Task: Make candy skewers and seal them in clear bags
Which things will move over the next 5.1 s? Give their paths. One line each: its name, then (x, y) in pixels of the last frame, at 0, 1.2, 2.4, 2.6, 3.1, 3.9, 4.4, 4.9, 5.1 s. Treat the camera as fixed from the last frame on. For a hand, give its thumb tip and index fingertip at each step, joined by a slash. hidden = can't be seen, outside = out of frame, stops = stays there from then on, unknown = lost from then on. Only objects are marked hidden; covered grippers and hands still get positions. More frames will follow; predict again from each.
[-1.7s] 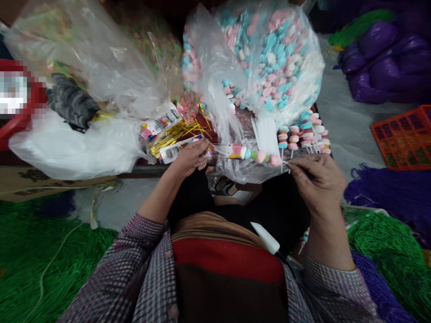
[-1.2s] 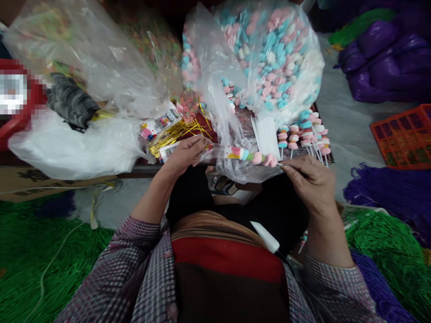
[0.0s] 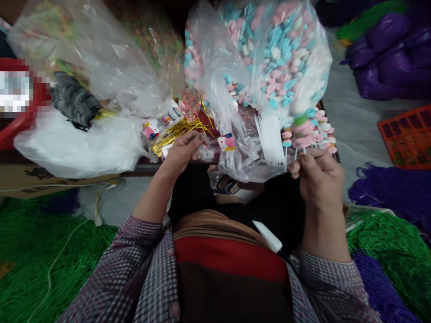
candy skewer with green and pink pieces: (302, 129) (267, 136) (253, 162) (250, 160) (250, 150) (233, 134) (223, 137) (237, 138) (228, 144)
clear printed candy bag: (212, 146) (216, 146) (224, 158) (226, 157) (229, 134) (217, 109) (213, 114) (234, 118) (222, 127)
left hand: (206, 134)/(203, 142) (205, 140)/(203, 148) (219, 145)/(215, 154) (221, 145)/(215, 155) (198, 119)/(225, 129) (245, 129)/(238, 135) (231, 110)/(234, 123) (249, 140)/(246, 136) (236, 115)/(236, 117)
right hand: (294, 156)/(293, 155) (276, 157)/(269, 154) (284, 168)/(281, 168) (278, 168)/(275, 166) (269, 167)/(265, 165) (255, 159)/(247, 159) (245, 165)/(238, 164) (253, 162)/(241, 166) (247, 163)/(237, 168)

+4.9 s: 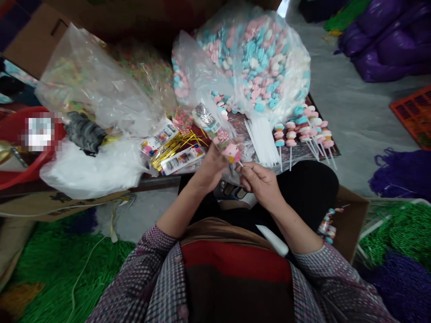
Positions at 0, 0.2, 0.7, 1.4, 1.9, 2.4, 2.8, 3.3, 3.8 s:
candy skewer with green and pink pieces: (226, 146) (218, 153) (208, 136) (211, 128) (223, 123) (214, 131) (233, 150) (232, 147) (210, 140)
clear printed candy bag: (215, 130) (206, 139) (200, 127) (213, 130) (223, 123) (213, 128) (232, 149) (233, 145) (211, 138)
left hand: (229, 149)/(232, 144) (214, 129)/(219, 129) (237, 144)/(239, 145) (234, 155)/(231, 163) (220, 141)/(220, 138) (239, 140)/(244, 143) (242, 170)/(237, 186) (232, 162)/(227, 170) (209, 156)/(204, 165)
right hand: (242, 167)/(234, 172) (237, 169)/(230, 174) (231, 166)/(231, 178) (237, 164)/(232, 169) (234, 167)/(228, 171) (229, 169)/(226, 178) (253, 152)/(241, 145) (219, 151)/(224, 147) (197, 143)/(205, 144)

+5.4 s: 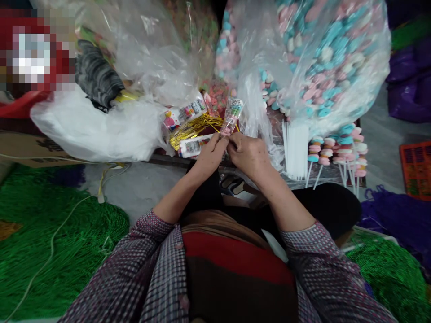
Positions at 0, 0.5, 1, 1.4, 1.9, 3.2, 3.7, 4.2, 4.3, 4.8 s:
candy skewer with green and pink pieces: (231, 118) (245, 125) (257, 131) (251, 121) (252, 117) (269, 193) hidden hidden hidden hidden
clear printed candy bag: (231, 118) (247, 123) (259, 129) (253, 119) (253, 115) (269, 194) hidden hidden hidden hidden
clear printed candy bag: (195, 145) (195, 145) (195, 145) (195, 145) (195, 145) (195, 145) (195, 145) (214, 131) (229, 139) (253, 155)
gold twist tie: (227, 136) (233, 144) (244, 151) (237, 138) (243, 137) (265, 164) hidden hidden hidden hidden
right hand: (227, 140)/(225, 141) (231, 141)/(235, 150) (241, 148)/(242, 151) (239, 138)/(238, 146) (246, 140)/(241, 143) (266, 162)/(266, 166) unknown

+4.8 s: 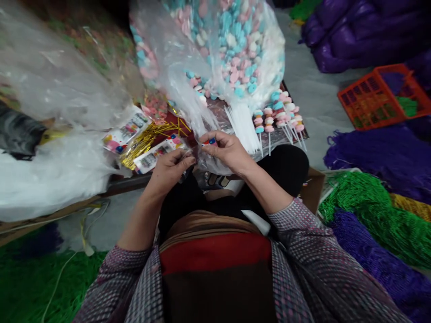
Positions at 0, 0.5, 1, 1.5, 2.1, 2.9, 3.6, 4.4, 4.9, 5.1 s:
candy skewer with blue, pink and orange pieces: (259, 120) (259, 120) (259, 121) (263, 122) (244, 138) (225, 151) (223, 153) (217, 153) (207, 152) (204, 152)
clear printed candy bag: (198, 149) (231, 142) (211, 136) (189, 137) (180, 145) (192, 156) (161, 152) (184, 144) (170, 139) (176, 133)
left hand: (195, 158)/(190, 163) (208, 153)/(202, 160) (186, 135)/(183, 152) (176, 138)/(179, 145) (177, 143)/(180, 151) (189, 149)/(191, 160) (171, 149)/(205, 137) (219, 153)/(219, 155) (211, 136)/(214, 147) (213, 139)/(213, 149)
right hand: (199, 146)/(201, 144) (218, 139)/(219, 148) (260, 130)/(260, 134) (269, 134)/(265, 140) (262, 144)/(257, 148) (253, 151)/(249, 152) (245, 158)/(242, 161) (240, 159)/(235, 159) (227, 162)/(224, 167) (222, 165)/(218, 165)

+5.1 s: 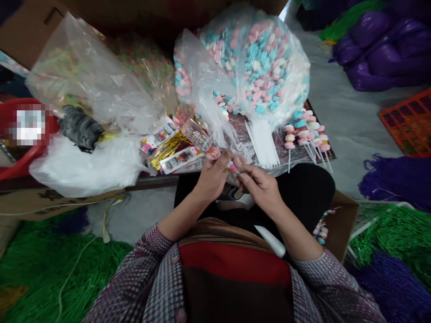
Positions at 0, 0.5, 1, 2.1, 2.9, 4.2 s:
candy skewer with blue, pink and orange pieces: (222, 160) (222, 134) (215, 147) (253, 155) (166, 137) (164, 140)
clear printed candy bag: (205, 142) (220, 131) (216, 149) (254, 154) (166, 135) (163, 139)
left hand: (233, 149)/(232, 158) (234, 163)/(238, 160) (232, 164)/(233, 163) (246, 173)/(241, 176) (172, 145)/(177, 158) (170, 150)/(174, 160)
right hand: (239, 175)/(234, 174) (240, 170)/(240, 176) (239, 169)/(239, 176) (235, 157)/(243, 158) (205, 135)/(197, 137) (199, 132)/(195, 134)

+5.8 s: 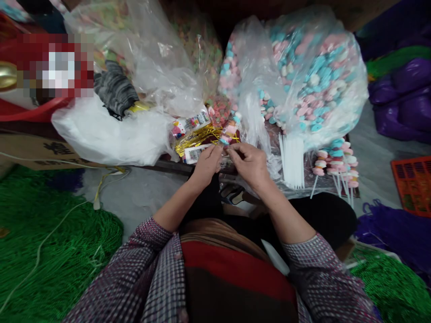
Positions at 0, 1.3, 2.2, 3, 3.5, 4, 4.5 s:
candy skewer with blue, pink and orange pieces: (230, 129) (247, 136) (250, 162) (235, 147) (270, 202) (357, 245) hidden
clear printed candy bag: (231, 127) (249, 134) (250, 162) (235, 147) (269, 203) (357, 245) hidden
gold twist tie: (226, 147) (236, 155) hidden (239, 168) hidden hidden hidden
right hand: (228, 149)/(225, 154) (235, 153)/(235, 158) (247, 150)/(238, 152) (242, 168)/(239, 170) (286, 186)/(281, 188) (379, 252)/(383, 256) (377, 205)/(368, 199)

